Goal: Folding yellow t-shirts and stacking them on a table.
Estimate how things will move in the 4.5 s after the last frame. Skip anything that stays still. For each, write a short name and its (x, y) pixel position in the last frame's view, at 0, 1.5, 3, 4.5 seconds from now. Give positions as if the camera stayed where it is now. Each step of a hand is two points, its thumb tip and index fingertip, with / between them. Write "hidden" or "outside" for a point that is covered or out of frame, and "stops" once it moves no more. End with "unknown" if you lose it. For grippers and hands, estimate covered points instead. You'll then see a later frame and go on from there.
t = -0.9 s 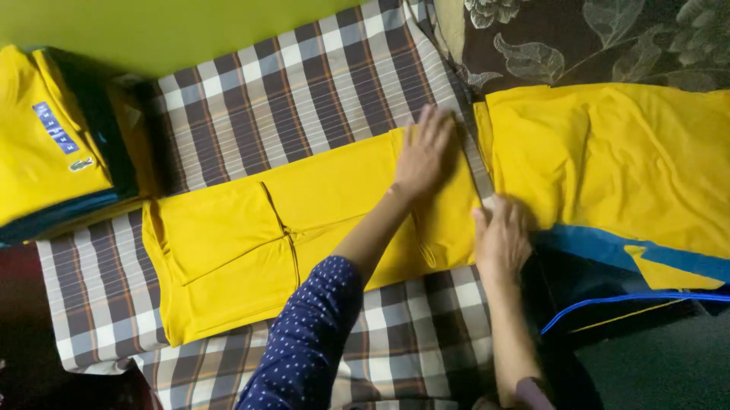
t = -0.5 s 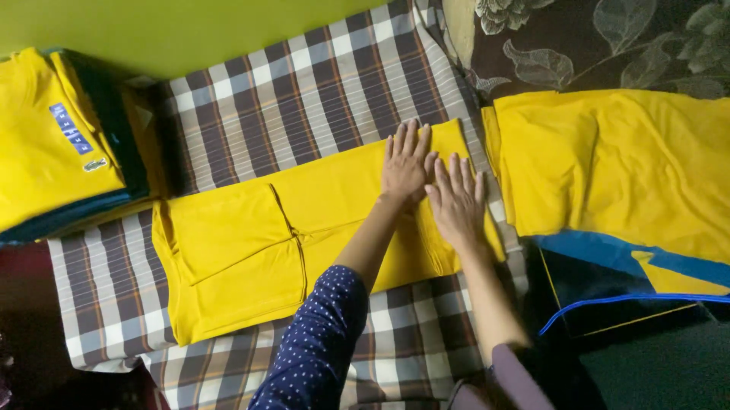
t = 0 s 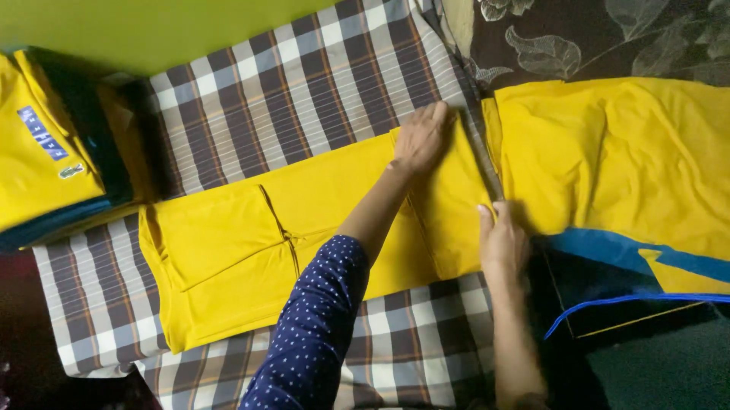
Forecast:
left hand: (446, 124)/(445, 119) (404, 163)/(394, 137) (295, 201)/(263, 185) (422, 246)/(418, 205)
right hand: (479, 209)/(490, 209) (407, 170)/(412, 143) (386, 163)/(393, 133) (474, 224)/(490, 208)

